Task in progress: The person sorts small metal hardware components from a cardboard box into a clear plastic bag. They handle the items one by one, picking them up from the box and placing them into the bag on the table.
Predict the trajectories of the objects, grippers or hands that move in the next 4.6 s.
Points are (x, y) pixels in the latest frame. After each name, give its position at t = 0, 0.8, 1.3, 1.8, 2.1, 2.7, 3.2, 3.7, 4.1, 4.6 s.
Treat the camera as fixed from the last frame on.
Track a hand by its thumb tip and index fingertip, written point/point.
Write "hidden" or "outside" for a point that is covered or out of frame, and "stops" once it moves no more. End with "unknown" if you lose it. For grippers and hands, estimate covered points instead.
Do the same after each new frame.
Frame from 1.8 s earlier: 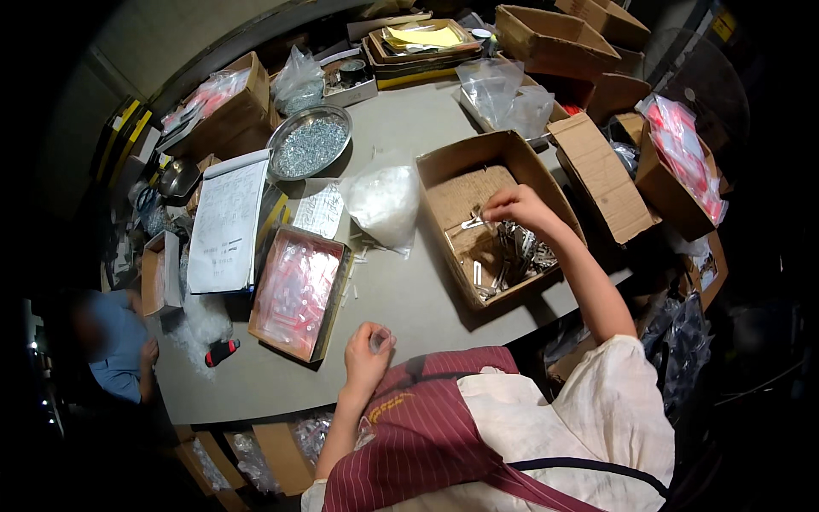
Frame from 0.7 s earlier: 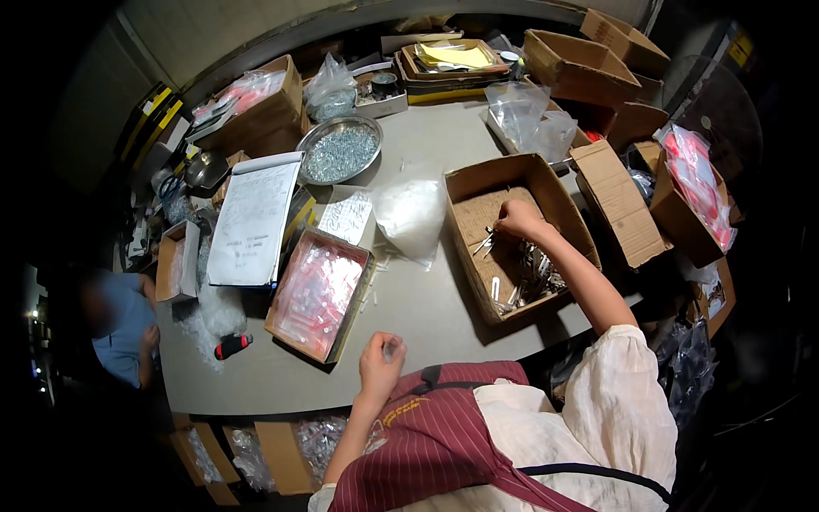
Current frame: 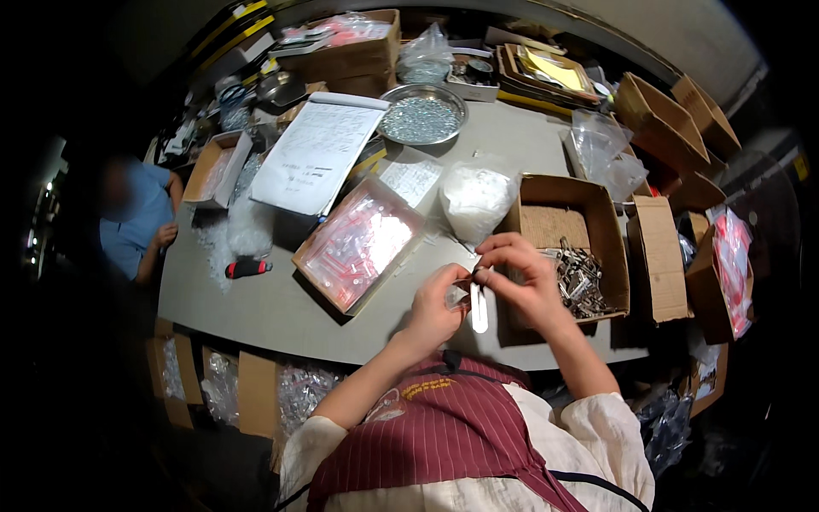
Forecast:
small clear zip bag: (461, 294) (445, 300) (414, 291) (343, 327) (312, 359) hidden hidden hidden hidden hidden
small clear zip bag: hidden hidden hidden hidden hidden hidden (365, 318) (391, 309) (408, 305) (419, 323)
bunch of slotted metal strips: (479, 306) (448, 303) (416, 296) (346, 332) (316, 362) hidden hidden hidden hidden hidden
small white plastic plugs: hidden hidden hidden hidden hidden hidden (442, 241) (449, 258) (427, 289) hidden
left hand: (473, 292)/(467, 285) (448, 302)/(451, 284) (394, 289)/(392, 288) (325, 325)/(325, 324) (290, 361)/(291, 361) (308, 313)/(294, 300) (364, 310)/(356, 313) (393, 313)/(383, 308) (409, 313)/(402, 297) (422, 317)/(422, 289)
right hand: (484, 275)/(488, 266) (461, 294)/(457, 286) (414, 295)/(416, 275) (359, 322)/(359, 314) (333, 313)/(334, 306) (364, 274)/(350, 268) (453, 248)/(455, 232) (457, 265)/(459, 260) (437, 295)/(431, 280) (453, 345)/(423, 322)

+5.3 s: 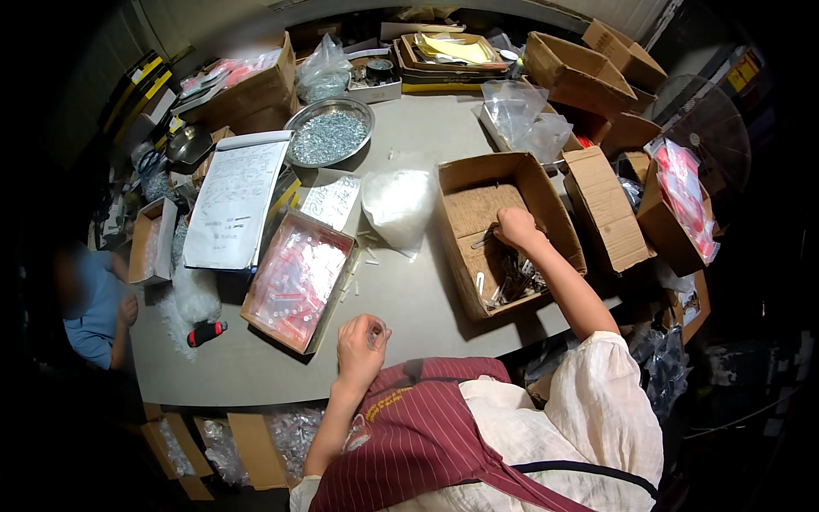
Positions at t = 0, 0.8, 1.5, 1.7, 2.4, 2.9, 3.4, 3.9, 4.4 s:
small clear zip bag: (376, 334) (413, 289) (386, 317) (389, 319) (380, 324) (357, 309) (338, 329) (270, 378) hidden
bunch of slotted metal strips: (490, 236) (448, 249) (414, 331) (421, 341) (381, 328) (359, 313) (311, 351) (275, 380) hidden
left hand: (387, 332)/(379, 329) (424, 288)/(414, 268) (400, 314)/(409, 315) (407, 322)/(417, 312) (389, 321)/(379, 303) (348, 318)/(349, 308) (326, 326)/(323, 325) (253, 386)/(256, 385) (266, 422)/(262, 417)
right hand: (498, 229)/(503, 225) (453, 243)/(450, 247) (420, 307)/(412, 298) (412, 310)/(404, 302) (378, 313)/(368, 286) (373, 311)/(368, 300) (343, 330)/(340, 318) (314, 321)/(315, 316) (311, 288)/(299, 283)

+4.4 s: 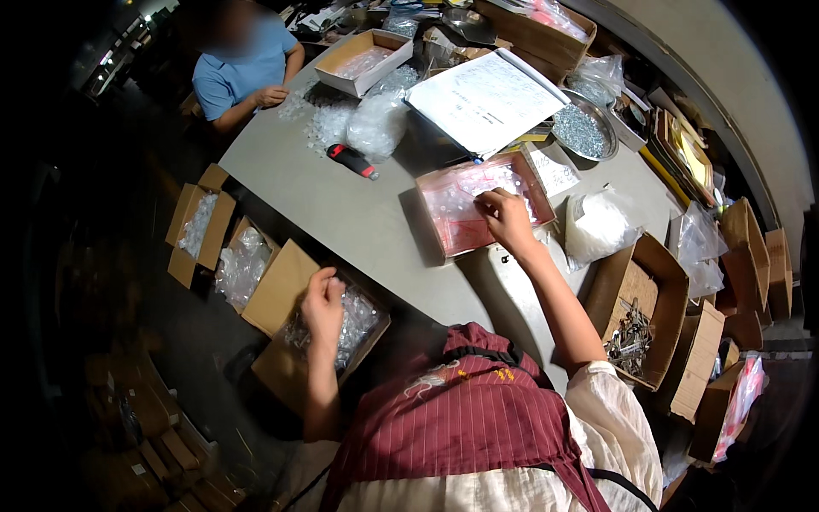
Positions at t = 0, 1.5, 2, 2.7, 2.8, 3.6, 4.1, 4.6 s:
small clear zip bag: hidden (497, 281) (505, 282) (515, 303) (509, 304) (493, 298) (498, 302) (491, 286)
slotted metal strip: (535, 287) (535, 287) (535, 287) (535, 287) (535, 287) (535, 287) (523, 299) (520, 296)
slotted metal strip: hidden hidden hidden hidden hidden (609, 293) (531, 301) (511, 277)
small white plastic plugs: hidden (546, 238) (537, 264) hidden hidden hidden hidden hidden
left hand: (336, 276)/(334, 269) (500, 295)/(488, 286) (505, 293)/(503, 277) (507, 299)/(524, 282) (510, 301)/(516, 291) (503, 303)/(500, 294) (509, 309)/(507, 300) (500, 295)/(498, 290)
right hand: (485, 217)/(479, 204) (540, 255)/(553, 241) (534, 273)/(540, 264) (525, 342)/(512, 315) (554, 322)/(548, 301) (624, 293)/(622, 294) (552, 297)/(540, 293) (539, 291)/(539, 286)

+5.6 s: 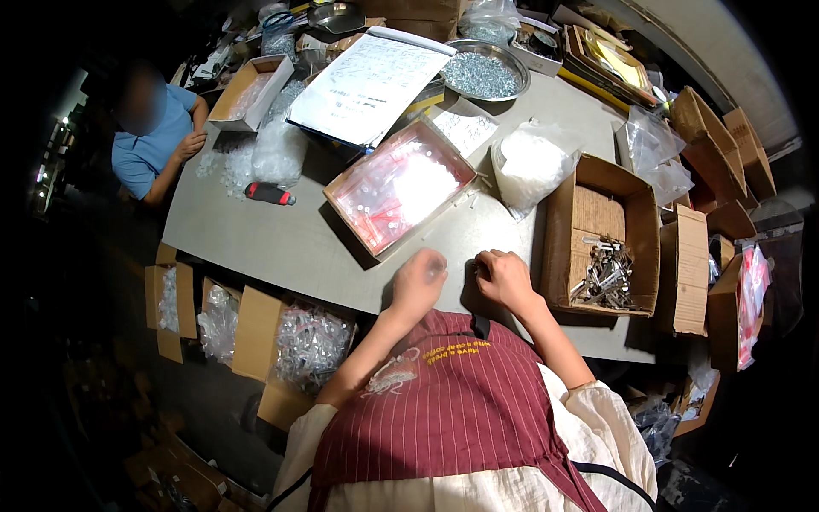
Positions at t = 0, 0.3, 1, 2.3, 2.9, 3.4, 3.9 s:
small clear zip bag: (434, 269) (439, 272) (455, 241) (293, 325) hidden hidden hidden
small clear zip bag: hidden hidden hidden hidden (407, 242) (397, 276) (420, 269)
slotted metal strip: (480, 270) (465, 252) (455, 242) (298, 327) hidden hidden hidden
small white plastic plugs: hidden hidden hidden hidden hidden (457, 209) (437, 233)
left hand: (444, 271)/(438, 263) (448, 274)/(443, 264) (442, 248)/(445, 234) (289, 330)/(289, 327) (389, 256)/(392, 240) (404, 276)/(394, 274) (424, 275)/(415, 267)
right hand: (481, 268)/(486, 266) (470, 264)/(473, 260) (471, 249)/(470, 237) (410, 195)/(428, 179) (439, 238)/(424, 227) (462, 230)/(462, 216) (448, 240)/(444, 233)

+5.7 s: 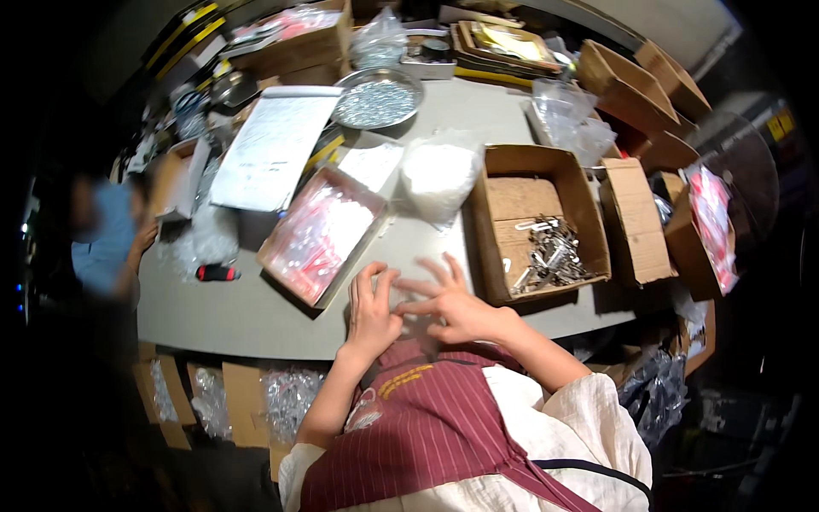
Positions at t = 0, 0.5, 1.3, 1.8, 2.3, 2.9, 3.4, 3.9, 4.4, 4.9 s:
small clear zip bag: (397, 314) (389, 302) (386, 306) (412, 297) (419, 299) (388, 269) (363, 280) (319, 312) (265, 394) hidden
bunch of slotted metal strips: hidden hidden (539, 223) (509, 230) (422, 306) (390, 275) (363, 285) (322, 318) hidden hidden
left hand: (393, 301)/(392, 280) (399, 300)/(388, 295) (400, 307)/(390, 302) (427, 302)/(420, 285) (424, 295)/(421, 279) (381, 275)/(384, 258) (349, 267)/(349, 266) (301, 314)/(301, 311) (270, 393)/(273, 393) (313, 307)/(296, 286)
right hand: (435, 326)/(402, 311) (550, 223)/(557, 221) (550, 237)/(549, 235) (522, 218)/(522, 210) (423, 282)/(421, 263) (404, 270)/(404, 256) (366, 272)/(370, 257) (339, 308)/(339, 299) (338, 245)/(326, 235) (345, 264)/(345, 266)

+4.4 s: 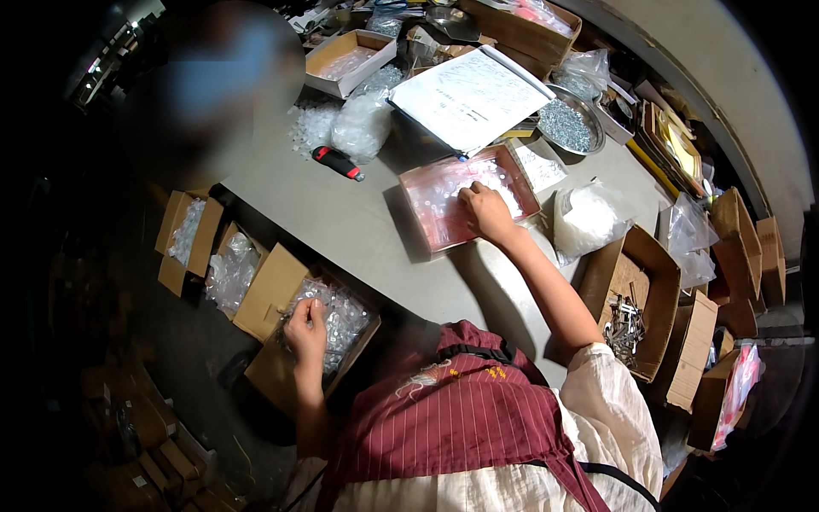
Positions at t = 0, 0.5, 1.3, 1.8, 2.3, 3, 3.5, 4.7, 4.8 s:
small clear zip bag: hidden (464, 242) (470, 279) (499, 279) (511, 297) (508, 307) (493, 302) (487, 296) (488, 295)
bunch of slotted metal strips: hidden hidden hidden hidden hidden hidden (609, 282) (629, 276) (627, 275)
small white plastic plugs: hidden hidden (533, 223) (530, 259) (528, 290) hidden hidden hidden hidden
left hand: (317, 301)/(318, 302) (437, 254)/(439, 226) (468, 276)/(470, 269) (499, 284)/(492, 280) (508, 300)/(513, 289) (509, 308)/(513, 296) (502, 306)/(501, 297) (497, 301)/(496, 292) (498, 301)/(497, 292)
right hand: (467, 215)/(464, 200) (485, 237)/(481, 239) (534, 232)/(536, 227) (527, 267)/(533, 265) (532, 301)/(535, 289) (554, 326)/(547, 307) (611, 292)/(614, 292) (637, 272)/(640, 271) (635, 273)/(637, 270)

